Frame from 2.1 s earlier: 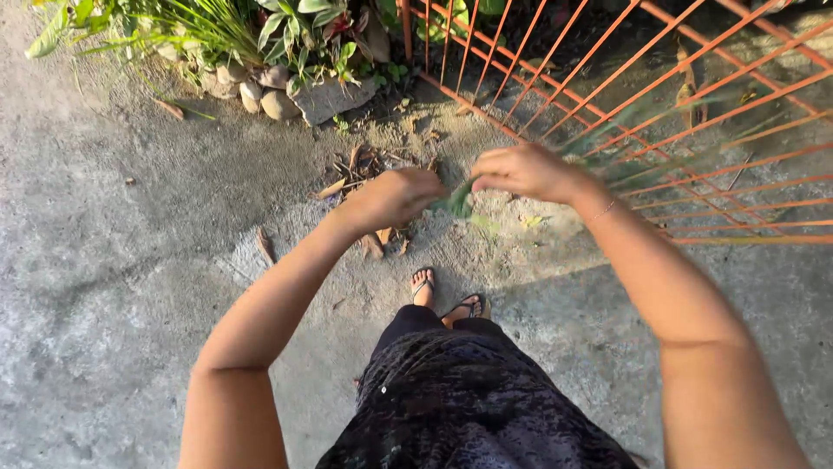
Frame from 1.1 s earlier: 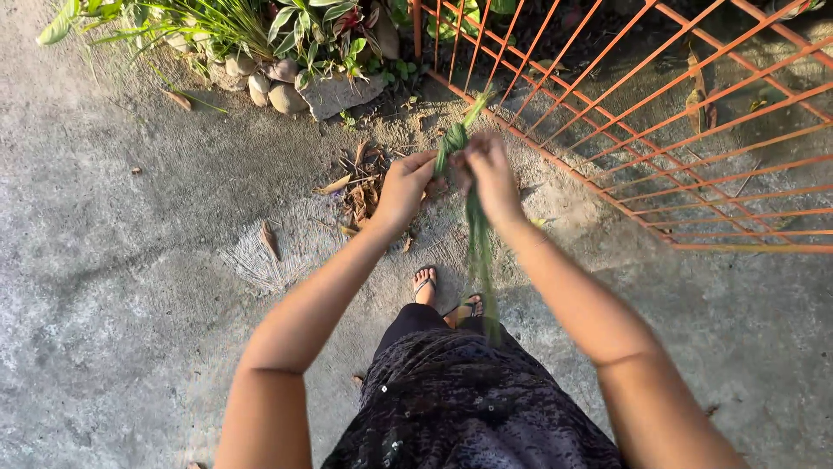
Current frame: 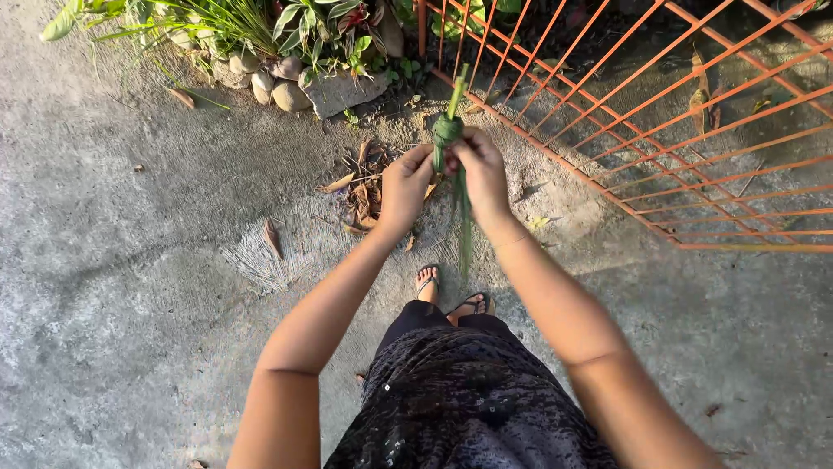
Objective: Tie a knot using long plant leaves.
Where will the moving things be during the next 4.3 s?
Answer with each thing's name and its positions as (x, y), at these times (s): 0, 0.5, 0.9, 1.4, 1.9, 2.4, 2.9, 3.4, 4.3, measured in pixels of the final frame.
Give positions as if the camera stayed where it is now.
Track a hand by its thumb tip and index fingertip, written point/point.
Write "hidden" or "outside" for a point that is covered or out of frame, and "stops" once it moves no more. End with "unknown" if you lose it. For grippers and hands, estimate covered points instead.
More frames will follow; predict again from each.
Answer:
knotted bundle of long green leaves: (446, 130) (428, 129) (435, 128) (445, 131) (447, 137) (449, 143) (442, 138) (475, 154) (473, 157)
left hand: (440, 156)/(450, 154) (416, 151)/(417, 150) (417, 146)/(416, 137) (432, 152)/(423, 137) (438, 162)/(437, 150) (441, 171)/(444, 158) (440, 167)/(438, 154) (450, 171)/(429, 157) (455, 178)/(461, 170)
right hand: (452, 142)/(447, 141) (435, 157)/(432, 149) (437, 162)/(436, 151) (444, 152)/(438, 147) (446, 157)/(447, 155) (456, 163)/(461, 158) (447, 170)/(450, 161) (462, 177)/(455, 168) (494, 155)/(481, 138)

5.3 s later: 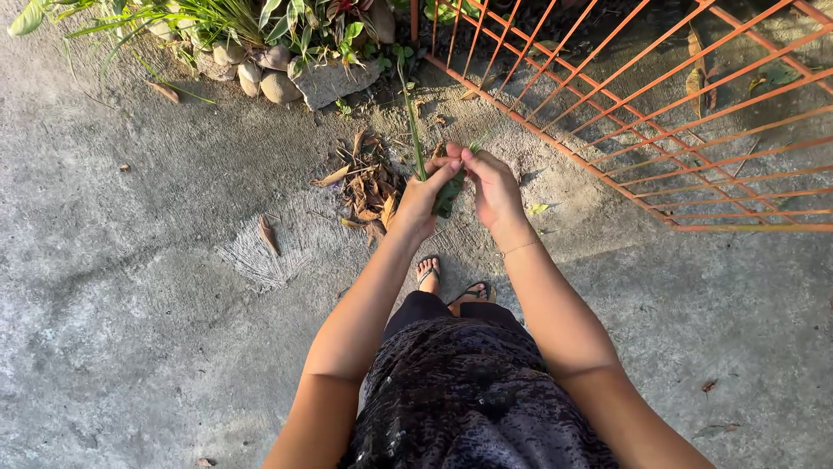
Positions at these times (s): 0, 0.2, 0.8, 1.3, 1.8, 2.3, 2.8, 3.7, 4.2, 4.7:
knotted bundle of long green leaves: (446, 193) (449, 200) (426, 191) (387, 213) (356, 209) (356, 216) (334, 201) (820, 229) outside outside
orange barred metal gate panel: (653, 106) (653, 106) (653, 106) (653, 106) (653, 106) (653, 106) (653, 106) (653, 106) (653, 106) outside
left hand: (452, 167)/(456, 165) (451, 180)/(455, 179) (419, 173)/(431, 176) (392, 185)/(399, 193) (351, 188)/(357, 198) (338, 189)/(352, 198) (300, 177)/(319, 179) (830, 241)/outside outside outside
right hand: (471, 151)/(457, 145) (482, 149)/(471, 151) (481, 161)/(475, 154) (396, 172)/(370, 167) (353, 182)/(358, 180) (326, 160)/(323, 156) (367, 142)/(357, 130) (813, 240)/(819, 233) outside outside

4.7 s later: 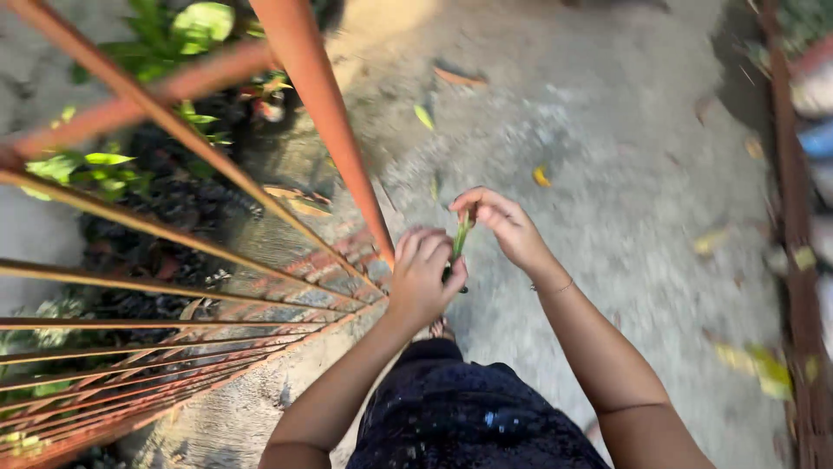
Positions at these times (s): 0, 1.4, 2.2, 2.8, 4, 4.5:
knotted bundle of long green leaves: (458, 248) outside outside outside outside outside
orange barred metal gate panel: (182, 248) outside outside outside outside outside
left hand: (461, 264)/(452, 254) outside outside outside outside outside
right hand: (472, 215)/(456, 215) (500, 438)/(457, 467) outside outside outside outside

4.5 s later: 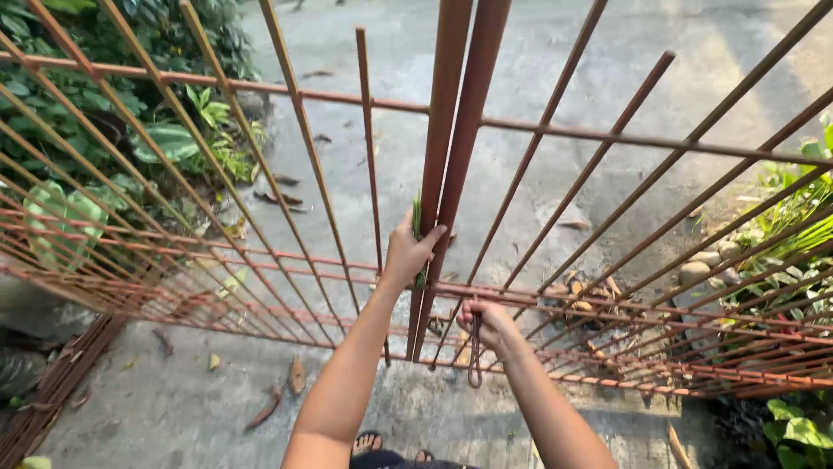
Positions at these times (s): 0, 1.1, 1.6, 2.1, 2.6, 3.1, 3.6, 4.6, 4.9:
knotted bundle of long green leaves: (419, 234) (388, 272) (287, 378) outside outside hidden hidden hidden hidden
metal gate bolt with loop handle: (474, 300) (448, 294) (440, 288) hidden hidden hidden hidden hidden hidden
left hand: (443, 228)/(433, 219) (406, 260)/(388, 235) (286, 353)/(285, 338) outside outside unknown
right hand: (468, 303)/(469, 307) (443, 314)/(452, 312) (344, 350)/(345, 313) outside outside unknown

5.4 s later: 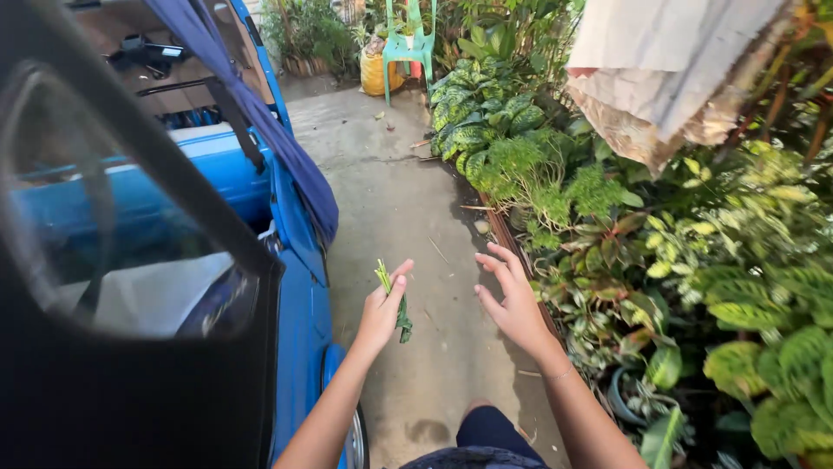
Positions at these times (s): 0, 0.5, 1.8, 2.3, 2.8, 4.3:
knotted bundle of long green leaves: (397, 305) (400, 164) (331, 30) (326, 1) outside outside
left hand: (402, 278)/(408, 264) (404, 148)/(408, 141) (334, 34)/(326, 14) (326, 7)/outside outside outside
right hand: (477, 290)/(477, 258) (450, 137)/(446, 116) (346, 14)/outside outside outside outside

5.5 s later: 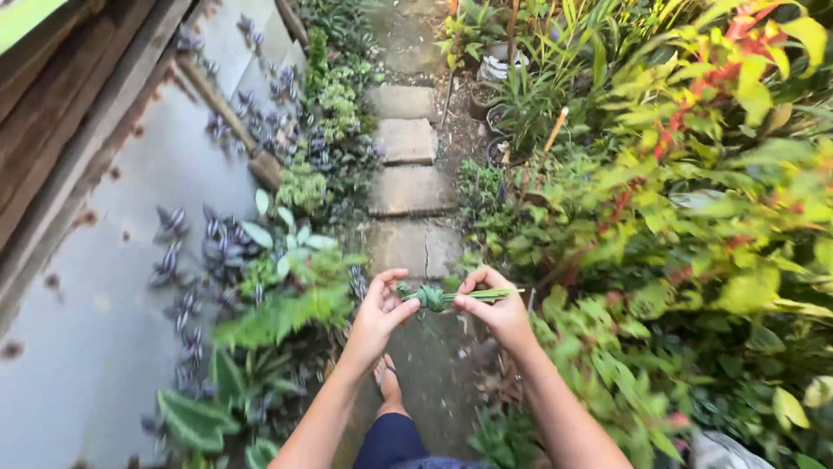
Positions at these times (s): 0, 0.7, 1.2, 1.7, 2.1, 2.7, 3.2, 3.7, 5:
knotted bundle of long green leaves: (433, 298) (386, 88) outside outside outside outside outside outside outside
left hand: (415, 303)/(405, 273) (378, 95)/(367, 78) outside outside outside outside outside outside outside
right hand: (459, 298)/(467, 290) (407, 86)/(412, 83) outside outside outside outside outside outside outside

